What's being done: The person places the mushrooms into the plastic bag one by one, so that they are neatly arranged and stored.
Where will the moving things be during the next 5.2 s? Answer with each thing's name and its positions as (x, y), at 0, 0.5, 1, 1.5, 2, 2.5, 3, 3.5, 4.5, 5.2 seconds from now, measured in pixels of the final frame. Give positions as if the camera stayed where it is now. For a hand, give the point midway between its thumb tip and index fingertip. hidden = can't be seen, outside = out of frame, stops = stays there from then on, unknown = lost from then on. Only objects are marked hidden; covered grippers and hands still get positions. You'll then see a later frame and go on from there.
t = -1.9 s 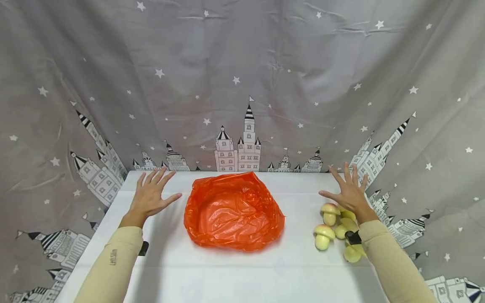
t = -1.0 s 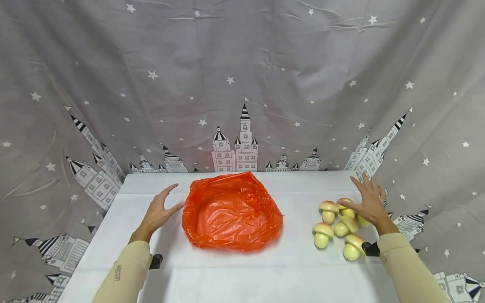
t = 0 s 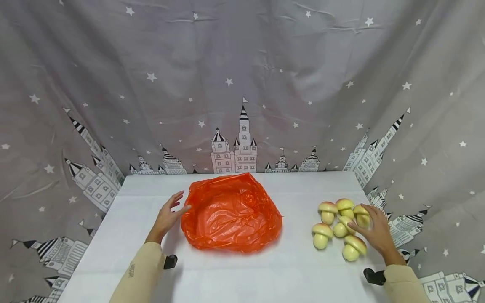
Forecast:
yellow toy mushroom: (353, 248) (353, 248) (353, 248) (352, 246) (352, 246) (353, 245) (353, 242) (346, 230) (312, 209) (291, 199)
right hand: (345, 213) (348, 228) (343, 237) (343, 239) (344, 239) (345, 238) (345, 234) (338, 223) (304, 204) (283, 194)

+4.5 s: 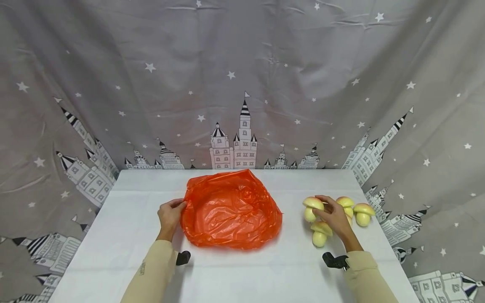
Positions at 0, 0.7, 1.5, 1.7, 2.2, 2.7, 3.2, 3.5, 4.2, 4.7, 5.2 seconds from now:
yellow toy mushroom: (313, 208) (292, 197) (268, 193) (262, 192) (252, 192) (242, 192) (232, 192) (225, 196) (215, 197) stops
right hand: (305, 202) (284, 192) (260, 187) (254, 186) (244, 187) (234, 187) (224, 188) (217, 190) (208, 192) (208, 191) (216, 190)

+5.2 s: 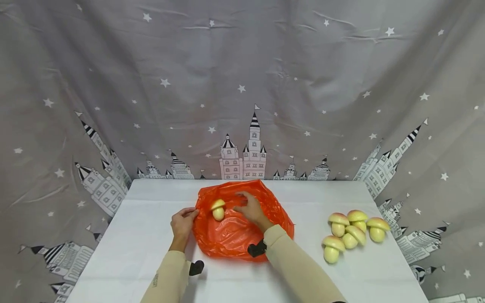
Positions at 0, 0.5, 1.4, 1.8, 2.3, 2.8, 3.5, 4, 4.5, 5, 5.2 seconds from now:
yellow toy mushroom: (332, 248) (332, 248) (332, 248) (332, 248) (332, 248) (332, 250) (329, 251) (320, 243) (311, 233) (303, 223) (300, 220)
right hand: (226, 200) (241, 199) (284, 205) (304, 216) (314, 230) (313, 238) (310, 238) (303, 233) (296, 223) (288, 213) (286, 211)

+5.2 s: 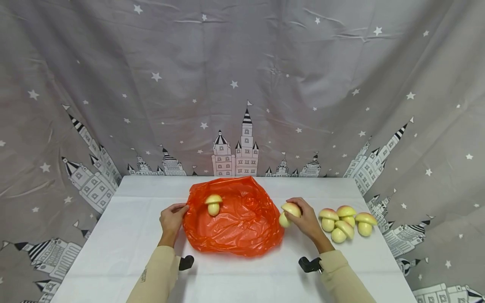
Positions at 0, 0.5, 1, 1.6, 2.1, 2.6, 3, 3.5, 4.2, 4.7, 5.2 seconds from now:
yellow toy mushroom: (289, 214) (279, 209) (269, 206) (259, 199) (249, 200) (242, 200) (237, 200) (233, 199) (229, 203) stops
right hand: (277, 207) (267, 201) (257, 199) (249, 192) (239, 194) (233, 194) (228, 194) (224, 193) (222, 197) (223, 196) (232, 198)

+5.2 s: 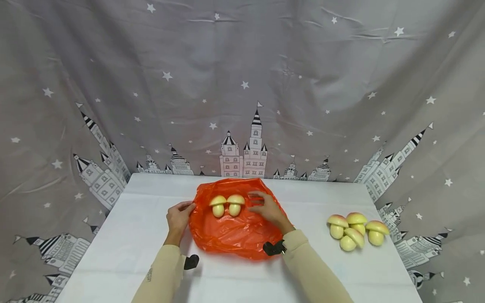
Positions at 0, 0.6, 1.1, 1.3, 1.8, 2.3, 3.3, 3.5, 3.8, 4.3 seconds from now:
right hand: (239, 200) (265, 203) (299, 205) (311, 209) (335, 219) (340, 226) (346, 236) (345, 237) (346, 237) (341, 232)

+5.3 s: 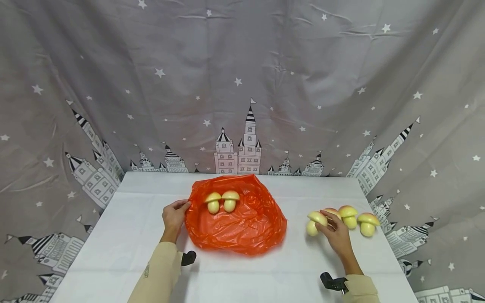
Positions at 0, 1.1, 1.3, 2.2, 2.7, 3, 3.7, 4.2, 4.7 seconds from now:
yellow toy mushroom: (316, 223) (286, 212) (283, 211) (264, 205) (255, 200) (253, 200) (246, 200) stops
right hand: (309, 217) (278, 207) (276, 205) (257, 199) (247, 194) (245, 194) (239, 194) stops

